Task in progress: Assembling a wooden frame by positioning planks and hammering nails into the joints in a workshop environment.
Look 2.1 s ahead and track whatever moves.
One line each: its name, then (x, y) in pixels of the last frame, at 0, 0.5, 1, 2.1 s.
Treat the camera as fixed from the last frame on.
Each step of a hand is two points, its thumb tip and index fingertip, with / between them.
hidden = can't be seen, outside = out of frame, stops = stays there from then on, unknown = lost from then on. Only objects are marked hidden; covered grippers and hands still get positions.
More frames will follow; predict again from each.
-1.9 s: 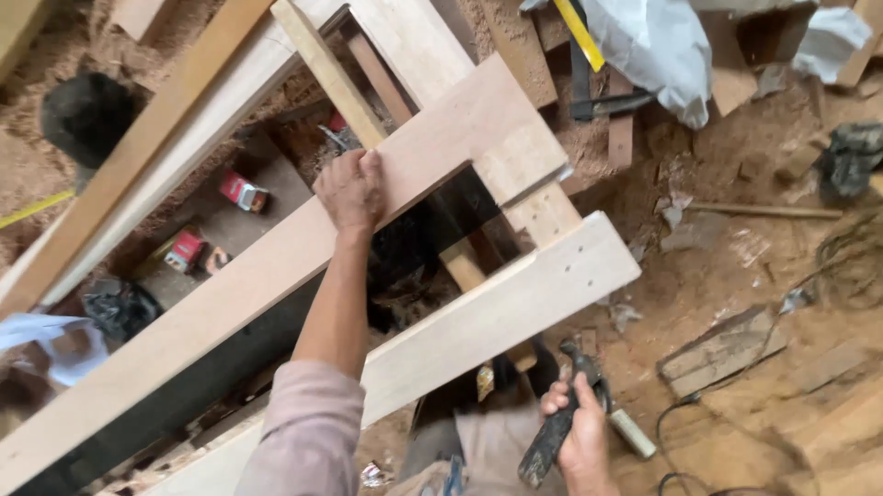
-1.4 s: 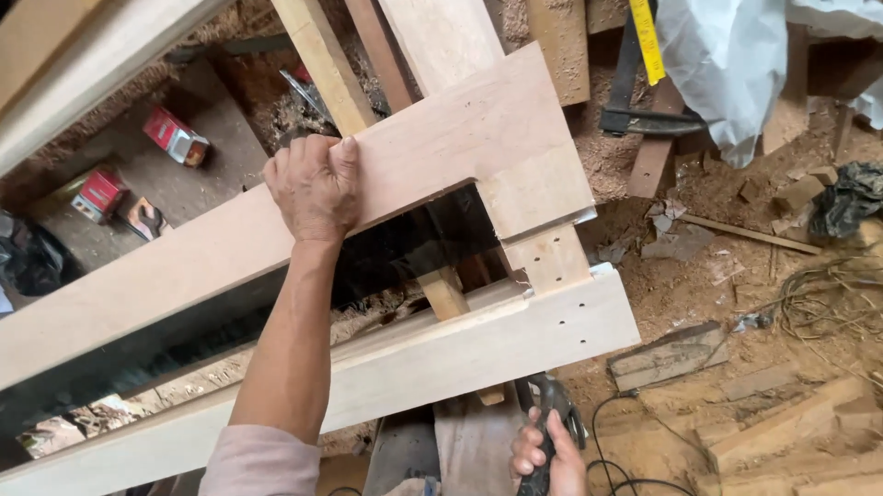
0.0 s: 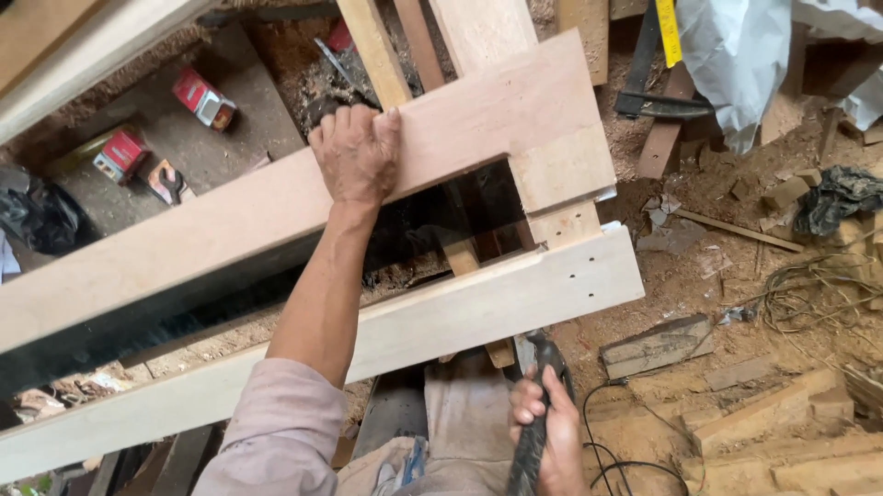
black claw hammer: (538, 406) (537, 416) (532, 410) (513, 399)
right hand: (548, 371)/(533, 373) (550, 381)/(535, 382) (545, 382)/(536, 387) (522, 360)/(513, 367)

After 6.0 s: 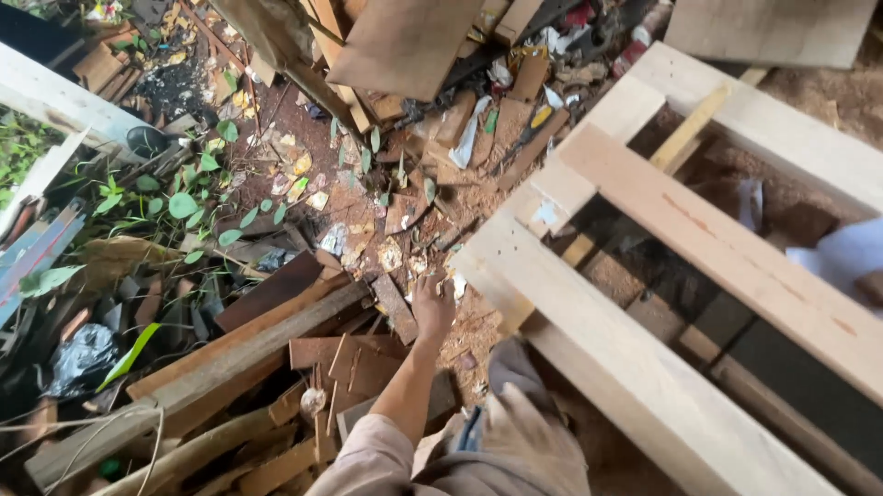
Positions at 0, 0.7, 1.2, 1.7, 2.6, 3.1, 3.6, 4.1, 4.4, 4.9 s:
black claw hammer: hidden hidden hidden (508, 366) (495, 368) (523, 335) (544, 382) (552, 376) (558, 372) (457, 284)
left hand: (450, 288)/(445, 281) (541, 176)/(534, 162) (572, 156)/(568, 159) (562, 153)/(553, 161) (562, 152)/(560, 155) (559, 146)/(557, 148) (529, 165)/(527, 170) (524, 167)/(525, 192) (494, 165)/(508, 193) (492, 147)/(496, 149)

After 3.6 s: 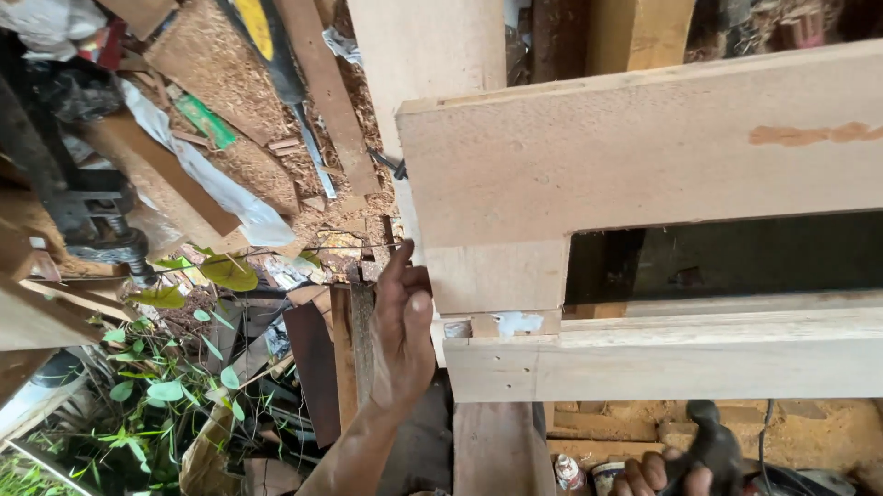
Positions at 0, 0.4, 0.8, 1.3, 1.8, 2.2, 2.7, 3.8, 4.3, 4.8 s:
black claw hammer: (706, 452) (712, 441) (716, 431) (506, 451) (410, 416) (420, 415) (414, 431) (416, 418) (430, 467) outside
left hand: (417, 297)/(406, 243) (417, 322)/(443, 270) (369, 360)/(423, 293) (330, 355)/(328, 304) (472, 227)/(392, 146) (467, 236)/(382, 149) (464, 227)/(378, 140) (464, 230)/(376, 145) (466, 231)/(377, 147) (515, 151)/(452, 61)

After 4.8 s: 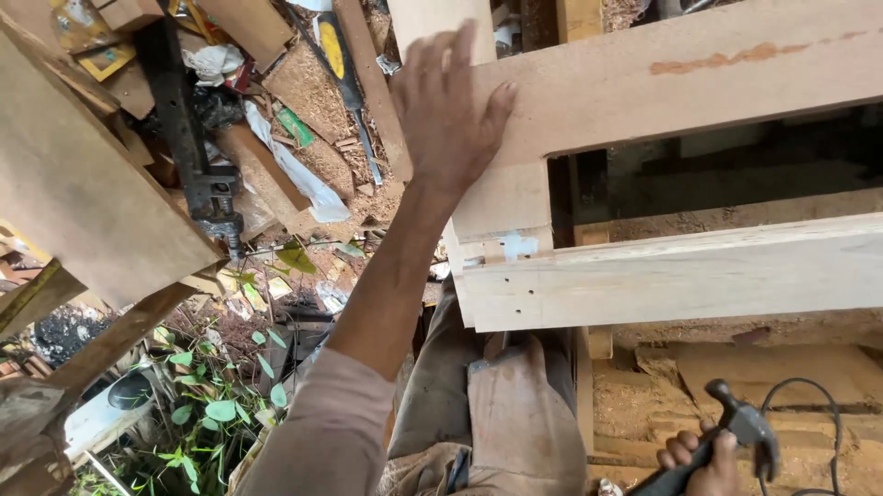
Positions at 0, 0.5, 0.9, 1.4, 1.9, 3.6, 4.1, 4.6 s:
black claw hammer: (711, 444) (660, 410) (659, 404) (678, 410) (666, 383) hidden hidden hidden
left hand: (512, 82)/(467, 25) (526, 82)/(489, 39) (524, 85)/(487, 50) (525, 79)/(494, 51) (519, 82)/(492, 59) (409, 253)/(402, 256) (404, 132)/(399, 119) (500, 250)/(444, 218)
right hand: (731, 430)/(706, 429) (691, 377)/(673, 383) (688, 367)/(670, 377) (707, 379)/(689, 384) (699, 350)/(696, 365) unknown

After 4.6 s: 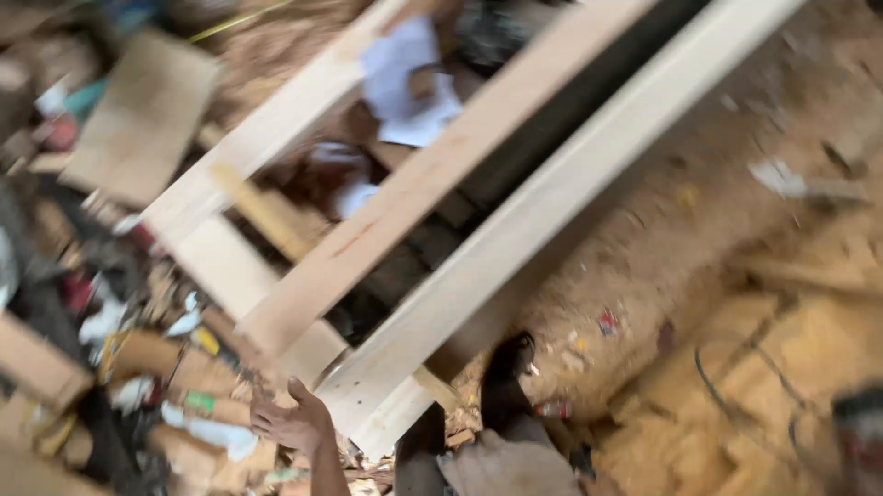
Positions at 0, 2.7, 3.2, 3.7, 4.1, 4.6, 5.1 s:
black claw hammer: hidden hidden hidden (785, 56) (783, 51) (751, 70) (849, 60)
wooden frame with dark glass pane: (579, 124) (579, 124) (579, 124) (579, 124) (619, 76) (605, 98) (652, 108)
small wooden block: hidden (656, 239) (620, 198) (551, 120) (567, 20) (564, 19) (609, 35)
left hand: (294, 377)/(260, 380) (654, 231)/(650, 242) unknown

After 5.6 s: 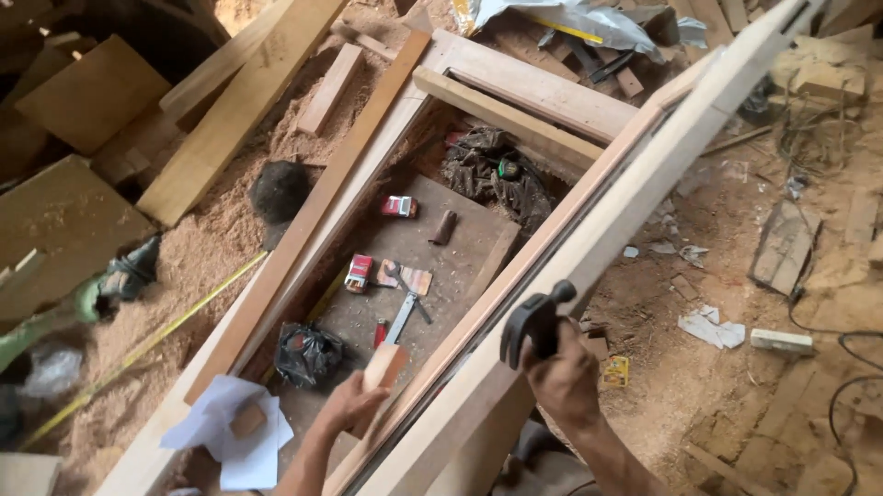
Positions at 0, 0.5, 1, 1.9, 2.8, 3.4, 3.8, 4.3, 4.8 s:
black claw hammer: (538, 331) (476, 290) (488, 291) (821, 142) outside outside outside outside outside
wooden frame with dark glass pane: (462, 372) (459, 338) (461, 327) (545, 249) (533, 278) (537, 274) (538, 274) (526, 274) (524, 271)
small wooden block: (377, 386) (385, 363) (390, 359) (630, 81) (674, 48) (685, 39) (689, 37) (683, 42) (681, 43)
left hand: (388, 389)/(371, 384) (394, 392)/(387, 358) (401, 409)/(361, 373) (644, 123)/(605, 98) (699, 72)/(649, 60) (689, 78)/(664, 60) (693, 74)/(658, 57) (680, 85)/(653, 67) (678, 92)/(654, 74)
right hand: (526, 337)/(539, 334) (459, 302)/(489, 289) (482, 311)/(473, 284) (801, 136)/(780, 138) outside outside outside outside outside

